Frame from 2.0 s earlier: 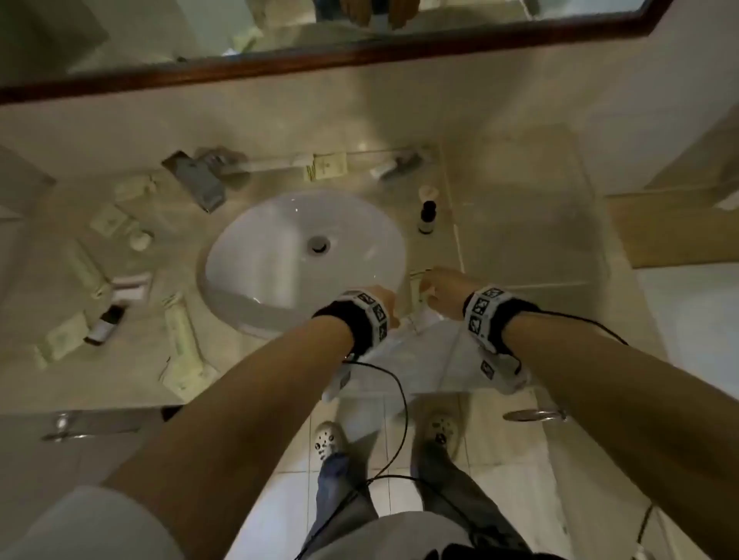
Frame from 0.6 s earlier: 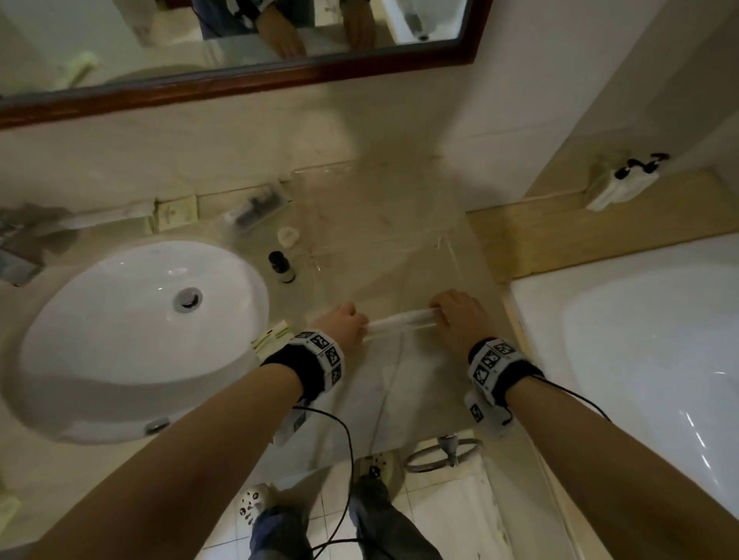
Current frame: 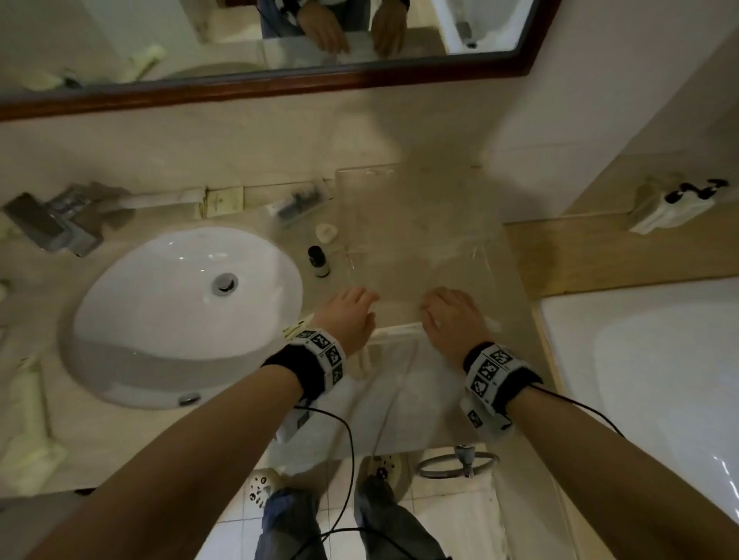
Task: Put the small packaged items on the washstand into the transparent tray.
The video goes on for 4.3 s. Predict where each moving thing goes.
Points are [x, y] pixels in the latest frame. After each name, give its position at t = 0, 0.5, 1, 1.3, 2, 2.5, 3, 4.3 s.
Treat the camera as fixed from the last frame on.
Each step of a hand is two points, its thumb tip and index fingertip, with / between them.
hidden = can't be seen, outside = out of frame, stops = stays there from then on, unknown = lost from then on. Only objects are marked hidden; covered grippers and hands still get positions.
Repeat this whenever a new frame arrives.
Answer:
pale yellow flat sachet: [299, 328] [317, 346] [326, 312] [411, 275] [443, 284] [464, 291] stops
long pale yellow packet: [31, 413] [31, 413] [31, 413] [31, 413] [31, 413] [31, 413] [31, 413] [85, 345]
pale yellow flat sachet: [32, 464] [32, 464] [32, 464] [32, 464] [32, 464] [32, 464] [32, 464] [116, 408]
left hand: [375, 310]/[379, 290] [317, 352]/[296, 318] [317, 313]/[312, 303] [353, 290]/[345, 275] [349, 303]/[346, 293] [275, 306]/[273, 300] [72, 409]/[64, 401] [110, 392]/[99, 373]
right hand: [427, 313]/[425, 317] [332, 345]/[329, 337] [319, 322]/[334, 305] [422, 272]/[426, 269] [430, 288]/[431, 281] [309, 280]/[306, 275] [139, 357]/[134, 362] [99, 375]/[105, 372]

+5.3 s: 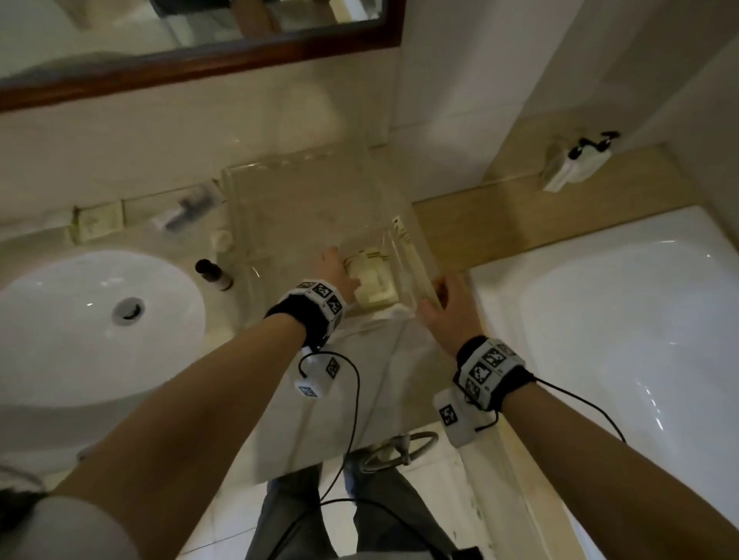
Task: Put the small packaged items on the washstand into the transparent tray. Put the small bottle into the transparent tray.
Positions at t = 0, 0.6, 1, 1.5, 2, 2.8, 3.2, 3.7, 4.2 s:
long pale yellow packet: [413, 261] [331, 320] [336, 324] [294, 331] stops
small dark bottle with white label: outside outside outside outside outside outside outside outside [230, 307]
white and pink small packet: outside outside outside outside outside outside outside outside [307, 258]
left hand: [356, 278]/[330, 252] [300, 328]/[304, 325] [308, 328]/[308, 318] [262, 323]/[265, 319] outside outside outside outside [242, 316]/[232, 304]
right hand: [419, 301]/[430, 296] [355, 315]/[351, 309] [357, 311]/[361, 314] [298, 327]/[301, 327] [25, 434]/[52, 431] outside outside outside [294, 263]/[303, 243]

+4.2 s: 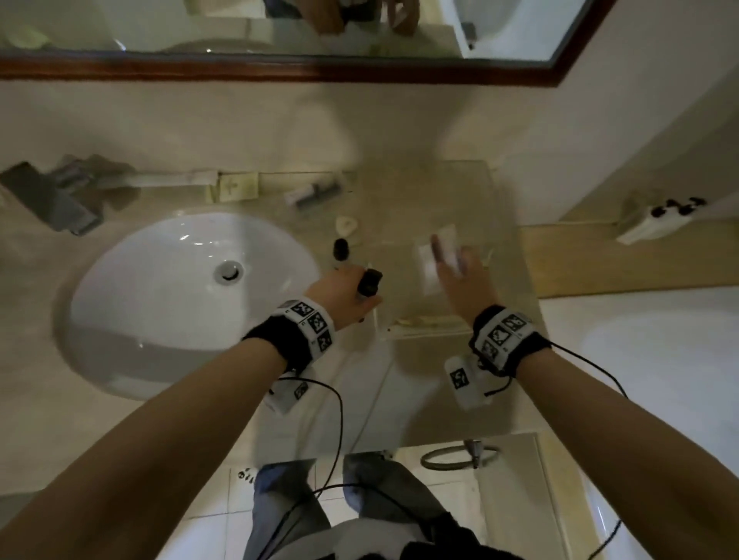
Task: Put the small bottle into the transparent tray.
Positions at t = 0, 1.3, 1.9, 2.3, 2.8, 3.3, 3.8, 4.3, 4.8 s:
small dark bottle with white label: [367, 285] [406, 292] [408, 296] [410, 297] [405, 293] stops
white and pink small packet: [440, 256] [461, 282] stops
small black-capped bottle: [341, 252] hidden [397, 261] [406, 284] [398, 284] [397, 281] [408, 286] [406, 285] [397, 284]
small round white soap: [346, 226] [346, 226] [346, 226] [346, 226] [347, 230] [347, 233] [407, 265] stops
left hand: [381, 295]/[366, 283] [354, 257]/[354, 228] [395, 264]/[388, 252] [397, 275]/[395, 269] [350, 233]/[355, 212] [348, 243]/[336, 224] [411, 269]/[403, 253] [403, 263]/[391, 263] [380, 260]/[373, 260]
right hand: [438, 258]/[441, 242] [407, 297]/[406, 287] [423, 301]/[418, 288] [415, 302]/[421, 285] [408, 303]/[413, 277] [403, 301]/[409, 275] [404, 306]/[412, 285] [408, 305]/[419, 285] [398, 309]/[411, 282]

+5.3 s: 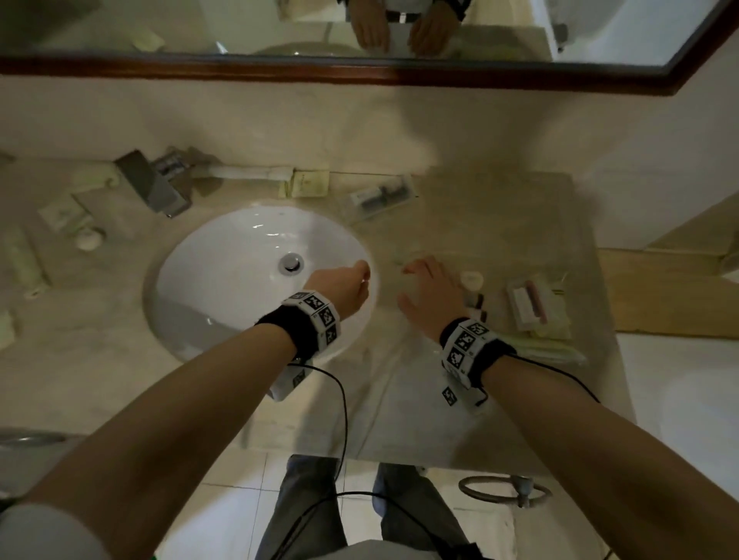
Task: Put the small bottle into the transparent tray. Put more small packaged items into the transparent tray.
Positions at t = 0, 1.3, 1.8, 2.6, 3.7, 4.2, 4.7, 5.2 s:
small dark bottle with white label: [477, 315] [477, 315] [477, 315] [477, 315] [464, 314] [457, 314] stops
small black-capped bottle: [475, 300] [475, 300] [475, 300] [475, 300] [466, 299] [457, 298] stops
small round white soap: [89, 239] [93, 247] [246, 267] hidden [446, 279] stops
left hand: [366, 279]/[362, 272] [93, 251]/[92, 237] [248, 280]/[256, 257] [464, 281]/[449, 259] [465, 314]/[459, 291] [410, 263]/[402, 258] [274, 271]/[272, 272] [269, 262]/[268, 263]
right hand: [401, 294]/[404, 272] [209, 249]/[206, 266] [274, 265]/[282, 275] [489, 280]/[488, 276] [479, 321]/[485, 306] [435, 242]/[435, 239] [374, 217]/[371, 194] [312, 199]/[308, 177]

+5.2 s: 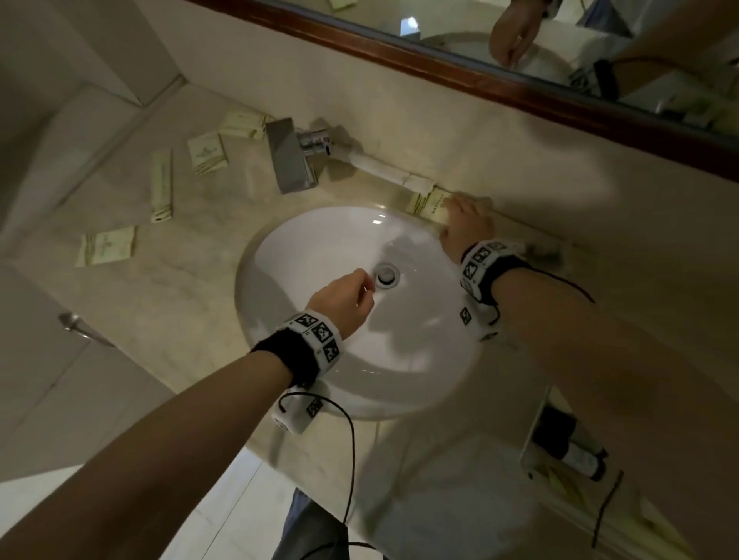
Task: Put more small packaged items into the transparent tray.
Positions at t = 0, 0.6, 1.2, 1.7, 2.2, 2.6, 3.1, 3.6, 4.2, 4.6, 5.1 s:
white and pink small packet: hidden hidden hidden hidden hidden hidden [703, 511] [728, 513] outside outside outside
pale yellow striped sachet: [433, 206] [436, 200] [542, 330] [708, 504] [686, 500] [649, 463] [661, 476] [656, 480] [688, 508] [670, 502] hidden
left hand: [371, 290]/[370, 287] [356, 294]/[356, 293] [537, 323]/[520, 294] [620, 454]/[601, 423] [690, 488]/[657, 446] [658, 451]/[641, 410] [657, 454]/[674, 406] [649, 462]/[629, 425] [655, 493]/[690, 469] [644, 486]/[652, 460] [667, 507]/[683, 493]
right hand: [443, 229]/[448, 201] [446, 216]/[452, 207] [551, 356]/[559, 371] [738, 518]/[720, 519] [715, 509]/[702, 521] [651, 502]/[680, 461] [697, 507]/[724, 494] [665, 487]/[697, 470] [723, 513]/outside outside outside

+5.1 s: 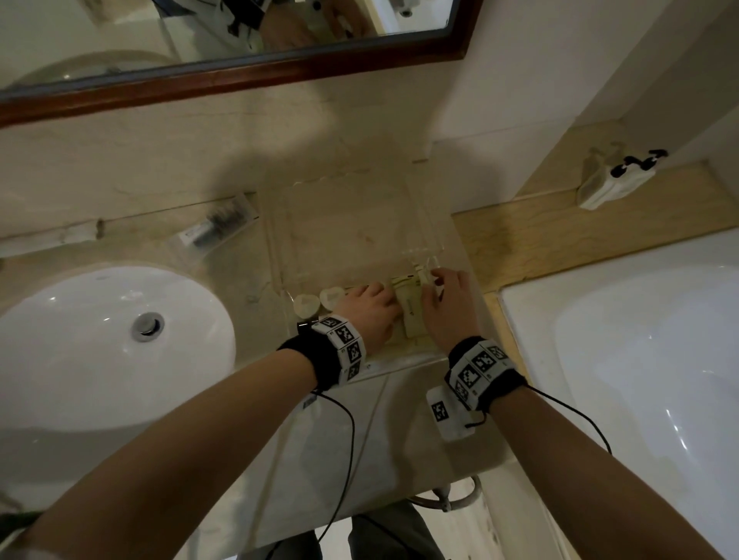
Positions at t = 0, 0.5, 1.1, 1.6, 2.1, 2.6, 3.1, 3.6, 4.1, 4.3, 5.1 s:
white and pink small packet: [430, 281] [432, 283] [420, 288] [405, 298] [414, 297] [412, 303] [403, 302] [385, 306] hidden hidden hidden
pale yellow striped sachet: hidden hidden [389, 319] [397, 283] [411, 280] [408, 280] [388, 296] [371, 318] hidden hidden hidden
left hand: [395, 321]/[404, 304] [396, 314]/[408, 289] [386, 303]/[370, 289] [389, 320]/[389, 308] [407, 294]/[404, 303] [401, 304]/[396, 300] [385, 298]/[376, 282] [188, 307]/[195, 295] outside outside outside
right hand: [427, 286]/[432, 272] [426, 292]/[437, 275] [412, 294]/[428, 291] [396, 303]/[408, 297] [415, 303]/[421, 287] [403, 320]/[413, 284] [389, 324]/[402, 280] [211, 312]/[207, 299] outside outside outside

